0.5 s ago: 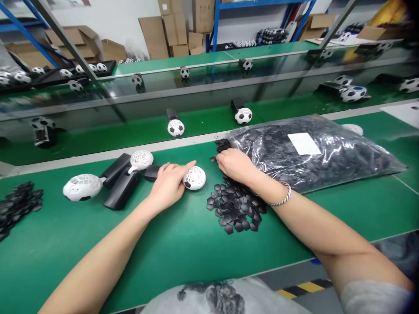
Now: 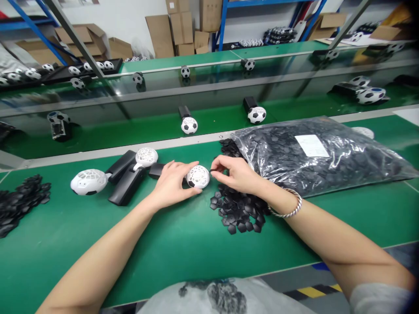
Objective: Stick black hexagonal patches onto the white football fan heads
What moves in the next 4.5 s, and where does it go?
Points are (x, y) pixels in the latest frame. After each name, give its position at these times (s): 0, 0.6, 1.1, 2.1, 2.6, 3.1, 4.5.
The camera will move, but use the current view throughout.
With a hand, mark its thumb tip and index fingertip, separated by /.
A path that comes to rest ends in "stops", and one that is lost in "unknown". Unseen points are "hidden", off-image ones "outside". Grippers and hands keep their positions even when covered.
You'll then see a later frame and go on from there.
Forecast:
left hand: (201, 192)/(199, 164) (201, 191)/(199, 165) (202, 192)/(199, 164) (204, 188)/(200, 166) (204, 190)/(200, 167) (204, 188)/(200, 167) (197, 190)/(199, 174)
right hand: (213, 174)/(210, 173) (213, 175)/(208, 174) (213, 178)/(209, 178) (204, 187)/(208, 182) (203, 189)/(208, 177) (204, 190)/(203, 165) (222, 170)/(220, 169)

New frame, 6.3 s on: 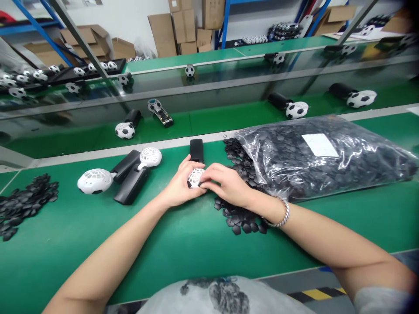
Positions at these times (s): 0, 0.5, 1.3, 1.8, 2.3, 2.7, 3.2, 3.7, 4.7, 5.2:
football fan with black handle: (196, 177) (197, 178) (196, 178) (196, 180) (192, 178) (191, 176) (193, 176) (194, 176) (162, 133) (205, 126)
football fan with black handle: (149, 159) (149, 159) (149, 159) (149, 159) (149, 159) (149, 159) (149, 159) (149, 159) (149, 159) (189, 169)
left hand: (205, 189)/(205, 169) (205, 191)/(204, 169) (202, 189)/(204, 169) (207, 190)/(207, 171) (195, 189)/(200, 169) (198, 187)/(200, 168) (198, 187)/(199, 167) (203, 186)/(199, 168) (172, 144)/(160, 124) (194, 181)/(189, 156)
right hand: (203, 184)/(202, 183) (211, 178)/(206, 179) (203, 184)/(207, 182) (215, 166)/(216, 166) (231, 159)/(230, 161) (229, 156)/(224, 153) (207, 179)/(205, 180) (201, 180)/(203, 180) (232, 160)/(231, 161) (232, 160)/(230, 161)

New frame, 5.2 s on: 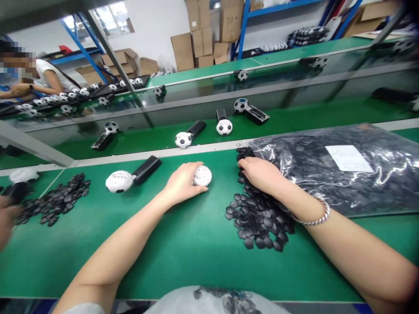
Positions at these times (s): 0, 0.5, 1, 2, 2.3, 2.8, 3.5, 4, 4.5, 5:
football fan with black handle: (202, 176) (208, 178) (207, 177) (208, 176) (211, 180) (222, 174) (213, 177) (209, 179) (214, 182) (209, 182)
left hand: (205, 188)/(202, 163) (207, 190)/(211, 166) (209, 189)/(211, 165) (215, 188)/(212, 168) (211, 191)/(213, 168) (228, 182)/(237, 172) (202, 184)/(216, 167) (218, 191)/(214, 171) (217, 197)/(217, 173) (210, 194)/(220, 179)
right hand: (245, 169)/(243, 170) (243, 169)/(238, 169) (223, 182)/(217, 181) (215, 185)/(217, 180) (230, 178)/(231, 176) (243, 180)/(237, 180) (226, 179)/(223, 178) (218, 186)/(219, 182) (237, 171)/(239, 168) (252, 169)/(245, 169)

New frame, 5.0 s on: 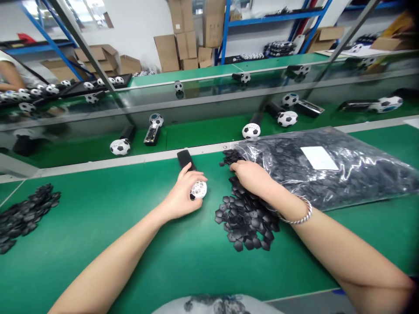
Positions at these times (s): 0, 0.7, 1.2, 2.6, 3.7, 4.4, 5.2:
football fan with black handle: (198, 188) (198, 191) (198, 189) (191, 192) (187, 190) (193, 191) (189, 192)
left hand: (199, 199)/(209, 184) (198, 202)/(208, 183) (205, 200)/(209, 182) (192, 203)/(199, 184) (189, 200)/(194, 182) (192, 196)/(199, 186) (192, 203)/(198, 184)
right hand: (239, 171)/(233, 171) (211, 192)/(209, 191) (205, 196)/(206, 197) (230, 185)/(228, 186) (223, 200)/(219, 192) (229, 200)/(229, 201) (220, 191)/(216, 195)

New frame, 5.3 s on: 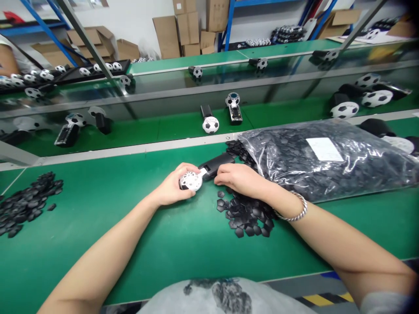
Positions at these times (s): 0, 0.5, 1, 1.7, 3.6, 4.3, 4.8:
football fan with black handle: (191, 181) (191, 181) (191, 181) (193, 183) (207, 120) stops
football fan with black handle: (396, 144) (396, 144) hidden hidden (263, 175) (207, 168) (208, 170)
left hand: (193, 193)/(200, 174) (193, 193)/(200, 174) (196, 194)/(202, 174) (201, 194)/(204, 176) (228, 179)/(249, 154) (200, 181)/(203, 156) (202, 184)/(206, 157)
right hand: (219, 181)/(216, 185) (212, 183)/(206, 183) (202, 188)/(199, 188) (203, 185)/(207, 189) (250, 185)/(234, 161) (238, 170)/(229, 172) (224, 174)/(221, 177)

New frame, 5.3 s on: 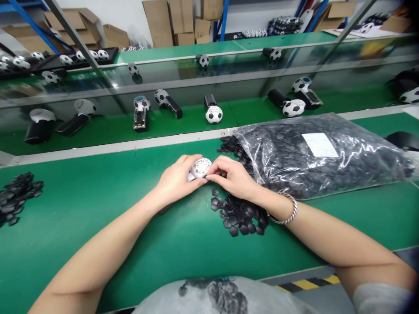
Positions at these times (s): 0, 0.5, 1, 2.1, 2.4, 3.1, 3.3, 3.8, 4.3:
left hand: (205, 180)/(203, 158) (205, 180)/(204, 159) (187, 177)/(206, 159) (182, 175)/(205, 162) (179, 175)/(202, 161) (180, 174)/(204, 161) (183, 175)/(205, 160) (207, 185)/(201, 160) (208, 187)/(203, 162)
right hand: (209, 176)/(209, 177) (210, 175)/(214, 170) (224, 178)/(220, 179) (231, 157)/(227, 158) (218, 138)/(216, 138) (216, 159)/(208, 158) (219, 171)/(214, 170) (208, 179)/(210, 180) (215, 174)/(217, 169)

